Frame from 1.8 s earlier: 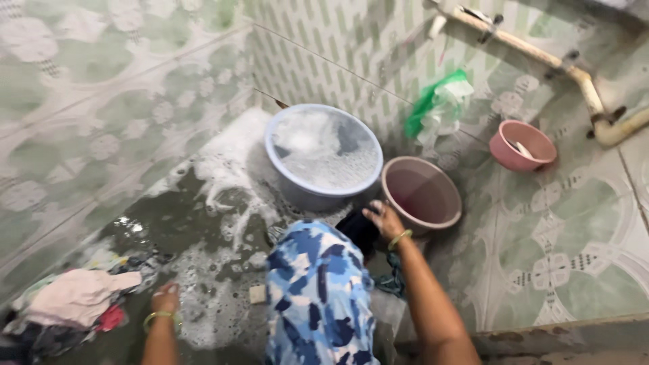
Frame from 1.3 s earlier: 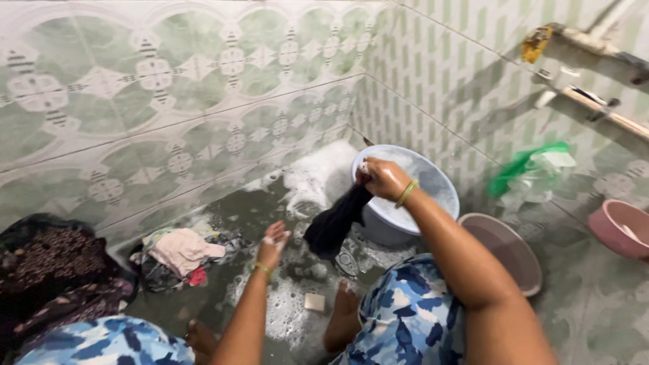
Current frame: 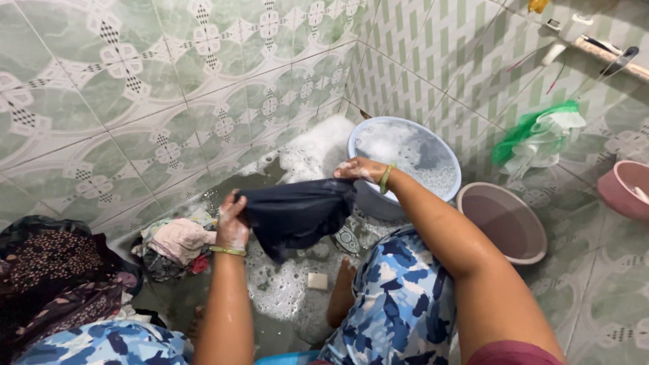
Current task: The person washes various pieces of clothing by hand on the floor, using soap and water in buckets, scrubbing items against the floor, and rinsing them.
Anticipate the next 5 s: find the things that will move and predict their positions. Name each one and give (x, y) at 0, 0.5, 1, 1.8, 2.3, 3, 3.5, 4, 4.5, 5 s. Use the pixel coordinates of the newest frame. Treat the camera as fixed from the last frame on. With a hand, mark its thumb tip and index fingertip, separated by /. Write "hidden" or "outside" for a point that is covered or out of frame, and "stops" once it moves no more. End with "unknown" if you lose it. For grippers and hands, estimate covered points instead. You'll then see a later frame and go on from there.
navy blue underwear: (296, 214) (298, 207) (299, 251) (297, 233) (299, 213) (301, 218) (303, 207) (292, 211) (288, 196) (289, 231)
left hand: (242, 200)/(239, 191) (250, 207)/(250, 199) (306, 216)/(307, 213) (298, 223)/(293, 214) (278, 230)/(276, 232) (259, 198)/(289, 192) (282, 182)/(299, 181) (240, 206)/(250, 202) (237, 196)/(237, 193) (230, 201)/(228, 193)
right hand: (338, 177)/(336, 181) (341, 171)/(340, 171) (310, 223)/(303, 204) (310, 195)/(308, 189) (315, 183)/(307, 173) (324, 202)/(329, 210) (316, 184)/(305, 196) (340, 225)/(340, 220) (331, 188)/(329, 184) (337, 251)/(339, 240)

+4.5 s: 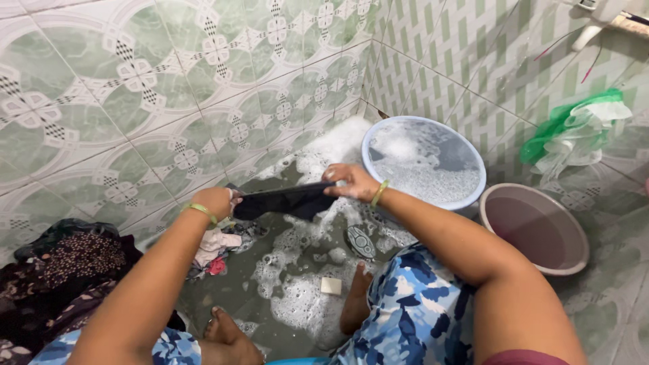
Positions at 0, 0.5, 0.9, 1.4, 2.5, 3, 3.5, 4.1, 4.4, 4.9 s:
navy blue underwear: (287, 201) (290, 236) (281, 217) (304, 212) (280, 200) (280, 193) (281, 196) (280, 208) (280, 203) (283, 204)
white soap bar: (331, 285) (331, 285) (331, 285) (331, 285) (331, 285) (286, 212) (278, 220) (271, 195) (273, 203) (277, 181)
left hand: (239, 202)/(240, 199) (232, 208)/(230, 200) (241, 210)/(232, 183) (257, 222)/(259, 225) (283, 258)/(281, 240) stops
right hand: (326, 192)/(326, 187) (339, 255)/(341, 244) (349, 205)/(348, 193) (312, 146)/(308, 142) (369, 150)/(386, 149) (298, 220)/(295, 219) (284, 223)/(284, 220) (286, 203)/(278, 194) (283, 217)/(275, 214) (284, 194)/(289, 184)

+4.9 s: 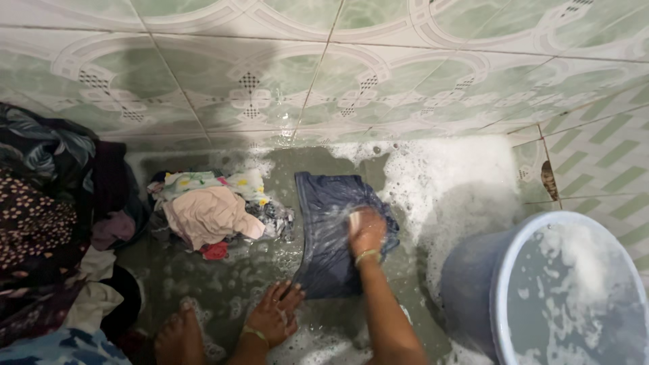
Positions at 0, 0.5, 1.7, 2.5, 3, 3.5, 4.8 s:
white soap bar: (356, 220) (370, 233) (339, 204) (342, 196) (333, 203) (306, 224) (337, 245)
right hand: (348, 221)/(364, 210) (363, 231)/(366, 224) (329, 206)/(345, 191) (327, 198)/(343, 186) (327, 203)/(343, 189) (304, 226)/(317, 202) (329, 241)/(345, 228)

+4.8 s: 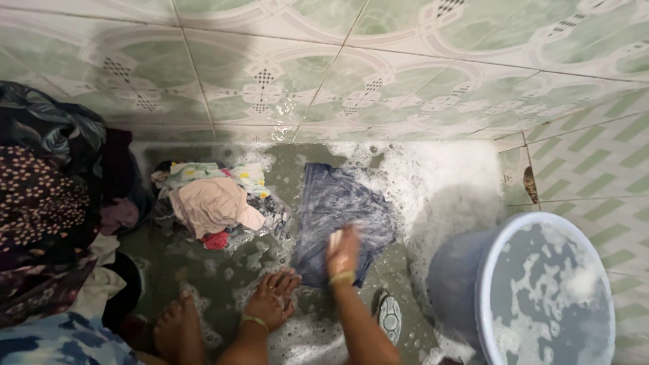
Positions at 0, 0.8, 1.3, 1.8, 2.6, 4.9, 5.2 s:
navy blue underwear: (340, 221) (344, 224) (341, 232) (342, 235) (342, 236) (338, 243) (343, 249)
white soap bar: (336, 239) (303, 270) (359, 264) (420, 298) stops
oval scrub brush: (388, 317) (388, 317) (388, 317) (358, 289) (317, 281) (383, 208) (376, 240)
left hand: (292, 303)/(298, 277) (291, 301)/(296, 277) (287, 305)/(294, 278) (281, 296)/(298, 277) (290, 328)/(296, 321) (299, 336)/(318, 318) (354, 245)/(358, 225)
right hand: (330, 235)/(346, 223) (318, 265)/(325, 253) (355, 267)/(370, 259) (351, 299)/(378, 287) (325, 252)/(320, 232) (369, 209)/(375, 199) (362, 244)/(375, 232)

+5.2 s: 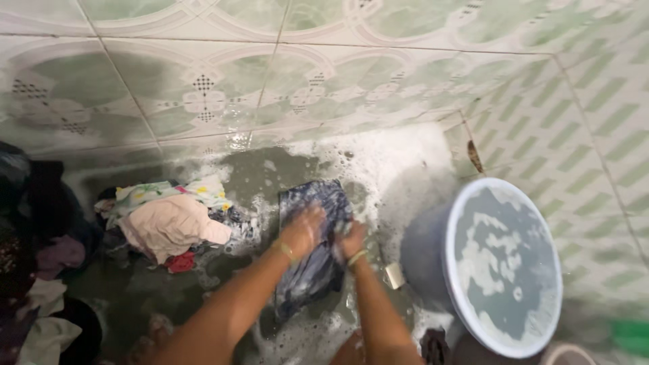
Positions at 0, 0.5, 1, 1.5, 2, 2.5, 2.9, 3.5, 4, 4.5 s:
navy blue underwear: (311, 243) (304, 274) (330, 194) (322, 206) (304, 226) (302, 217) (296, 215) (292, 218) stops
white soap bar: (394, 275) (394, 275) (388, 269) (381, 263) (307, 239) (286, 239) (267, 242) (304, 226) (333, 231) (285, 257)
oval scrub brush: (345, 230) (336, 254) (376, 248) (391, 309) stops
left hand: (321, 237)/(322, 216) (320, 220)/(320, 218) (307, 266)/(313, 244) (277, 251)/(280, 241) (273, 326)/(265, 291) (271, 323)/(265, 288) (266, 322)/(261, 292) (265, 317)/(261, 291) stops
right hand: (330, 235)/(341, 222) (328, 258)/(338, 247) (375, 260)/(387, 243) (371, 264)/(384, 258) (459, 238)/(474, 238) (293, 244)/(288, 243) (280, 232)/(284, 225) (296, 227)/(308, 216) (328, 225)/(333, 221) (284, 261)/(289, 252)

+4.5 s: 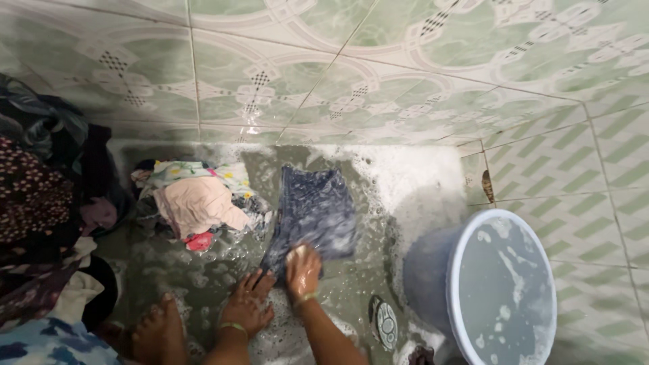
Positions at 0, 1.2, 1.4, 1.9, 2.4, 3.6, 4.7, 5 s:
navy blue underwear: (314, 218) (315, 226) (317, 234) (318, 232) (318, 234) (354, 238) (262, 352) (262, 352)
white soap bar: (298, 251) (397, 291) stops
oval scrub brush: (384, 323) (283, 288) (369, 213) (325, 246) (265, 296) (367, 283) stops
dark brown underwear: (421, 357) (421, 357) (421, 357) (421, 357) (421, 357) (421, 357) (432, 362) (407, 315)
left hand: (273, 306)/(274, 275) (274, 322)/(285, 318) (274, 317)/(295, 305) (277, 318)/(290, 309) (276, 318)/(293, 303) (307, 226)/(302, 217) (346, 345)/(356, 306) outside
right hand: (300, 255)/(306, 248) (293, 278)/(284, 267) (365, 205)/(374, 194) (319, 247)/(318, 229) (283, 271)/(280, 255) outside outside outside

